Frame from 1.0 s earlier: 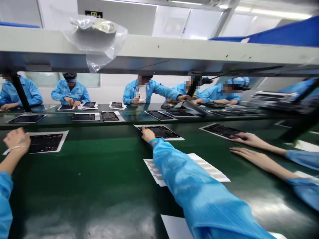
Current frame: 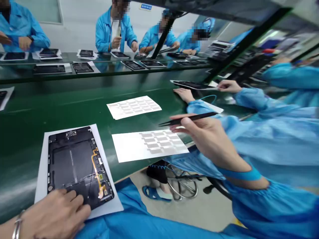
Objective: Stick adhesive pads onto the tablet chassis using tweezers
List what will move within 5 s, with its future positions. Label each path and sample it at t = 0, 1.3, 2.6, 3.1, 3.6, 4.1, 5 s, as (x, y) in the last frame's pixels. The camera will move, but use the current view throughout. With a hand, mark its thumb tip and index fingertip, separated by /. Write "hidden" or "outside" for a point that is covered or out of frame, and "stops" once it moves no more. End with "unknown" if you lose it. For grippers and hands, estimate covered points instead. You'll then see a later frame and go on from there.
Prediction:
black tablet chassis on white liner: (77, 169) (80, 166) (84, 180) (88, 179) stops
black tweezers: (188, 119) (161, 129) (117, 115) (83, 122) (81, 122) stops
grey adhesive pad: hidden (149, 138) (107, 130) (82, 138) stops
left hand: (90, 212)/(85, 214) (141, 154)/(150, 150) (70, 140)/(72, 137) (67, 147)/(76, 142) stops
right hand: (177, 121)/(171, 121) (154, 128)/(155, 134) (105, 116)/(103, 121) (76, 123)/(86, 128) (73, 123)/(84, 128) stops

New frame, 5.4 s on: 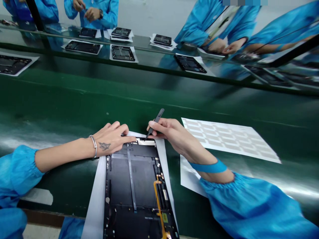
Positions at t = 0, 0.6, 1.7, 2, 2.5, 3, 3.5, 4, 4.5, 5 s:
black tweezers: (156, 123) (155, 122) (157, 136) (158, 135) (158, 138) (180, 134) (164, 161) (164, 161) (179, 136) (166, 137)
left hand: (120, 142)/(133, 141) (119, 141)/(134, 140) (119, 141)/(133, 140) (119, 141)/(133, 140) (119, 141)/(133, 140) (128, 140)/(134, 140) (130, 140)/(138, 143) (130, 140)/(140, 143) (133, 139)/(148, 142) (120, 142)/(134, 145)
right hand: (147, 122)/(153, 132) (146, 121)/(149, 130) (147, 136)/(143, 139) (148, 135)/(144, 137) (148, 138)/(143, 141) (170, 132)/(163, 135) (153, 157)/(145, 151) (154, 158)/(146, 154) (170, 133)/(165, 137) (156, 138)/(150, 141)

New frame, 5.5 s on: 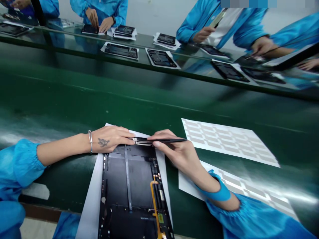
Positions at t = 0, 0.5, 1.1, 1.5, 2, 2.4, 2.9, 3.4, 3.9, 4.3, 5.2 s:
black tablet chassis on white liner: (133, 189) (130, 187) (129, 186) (129, 186) (131, 188) (132, 188) (133, 183) (136, 171) (128, 177) (119, 155) (102, 73)
black tweezers: (163, 141) (178, 136) (172, 143) (168, 149) (156, 151) (155, 146) (161, 146) (166, 144) (160, 143) (167, 151) (186, 171)
left hand: (118, 140)/(134, 144) (125, 139)/(135, 141) (136, 139)/(143, 137) (142, 137)/(146, 133) (136, 136)/(145, 129) (133, 134)/(143, 128) (130, 136)/(143, 130) (136, 132)/(147, 129) (131, 136)/(137, 140) (127, 145)/(127, 142) (112, 76)/(111, 70)
right hand: (153, 142)/(147, 142) (168, 136)/(162, 139) unknown

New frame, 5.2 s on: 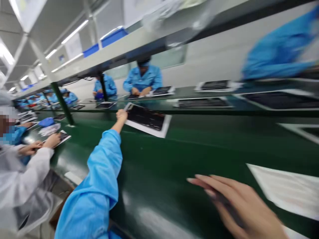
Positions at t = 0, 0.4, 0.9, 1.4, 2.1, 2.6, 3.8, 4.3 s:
black tablet chassis on white liner: (146, 119) (141, 117) (135, 115) (135, 115) (135, 115) hidden hidden hidden
black tablet chassis on white liner: (310, 133) (310, 133) outside (216, 124) (167, 196) (169, 201) stops
black tweezers: (227, 206) (222, 184) hidden hidden hidden hidden hidden hidden
left hand: (149, 122)/(150, 118) (146, 123)/(146, 117) (166, 165)/(173, 154) (181, 148)/(194, 137) outside unknown
right hand: (212, 196)/(196, 181) (211, 178)/(200, 170) (297, 132)/(312, 125) (244, 138)/(232, 128) unknown

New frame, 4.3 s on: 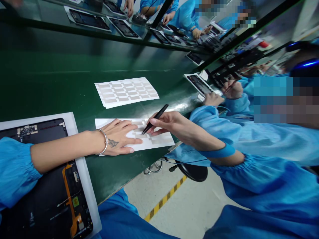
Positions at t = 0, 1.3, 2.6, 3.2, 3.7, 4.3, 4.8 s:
black tablet chassis on white liner: (44, 183) (44, 205) (44, 203) (44, 203) (45, 203) (46, 202) (46, 198)
black tweezers: (155, 119) (146, 112) (44, 115) (45, 115) (44, 115) (46, 115) (56, 118)
grey adhesive pad: (141, 135) (121, 132) (44, 140) (45, 140) (45, 140) (47, 140) (47, 138)
left hand: (131, 150)/(140, 142) (55, 131)/(57, 129) (34, 141)/(42, 141) (34, 142)/(42, 142) (34, 142)/(43, 141) (33, 143)/(44, 142) (29, 144)/(41, 141)
right hand: (148, 121)/(149, 129) (129, 105)/(125, 116) (30, 118)/(54, 126) (31, 118)/(54, 126) (29, 118)/(54, 126) (31, 117)/(54, 126) (38, 122)/(49, 128)

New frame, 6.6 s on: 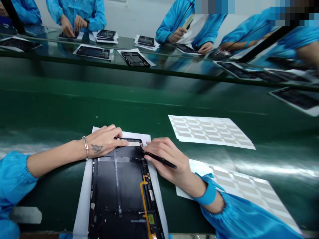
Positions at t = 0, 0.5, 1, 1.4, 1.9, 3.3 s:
black tablet chassis on white liner: (123, 190) (122, 190) (123, 196) (126, 195) (125, 196) (124, 192)
black tweezers: (159, 159) (167, 152) (148, 137) (151, 140) (166, 139) (145, 146)
left hand: (117, 144)/(127, 145) (117, 145)/(132, 144) (109, 145)/(122, 146) (115, 146)/(127, 149) (120, 143)/(122, 144) (114, 137)/(117, 129)
right hand: (145, 155)/(140, 153) (153, 149)/(148, 147) (138, 139)/(136, 142) (140, 142)/(138, 144) (154, 141)/(153, 143) (136, 144)/(128, 142)

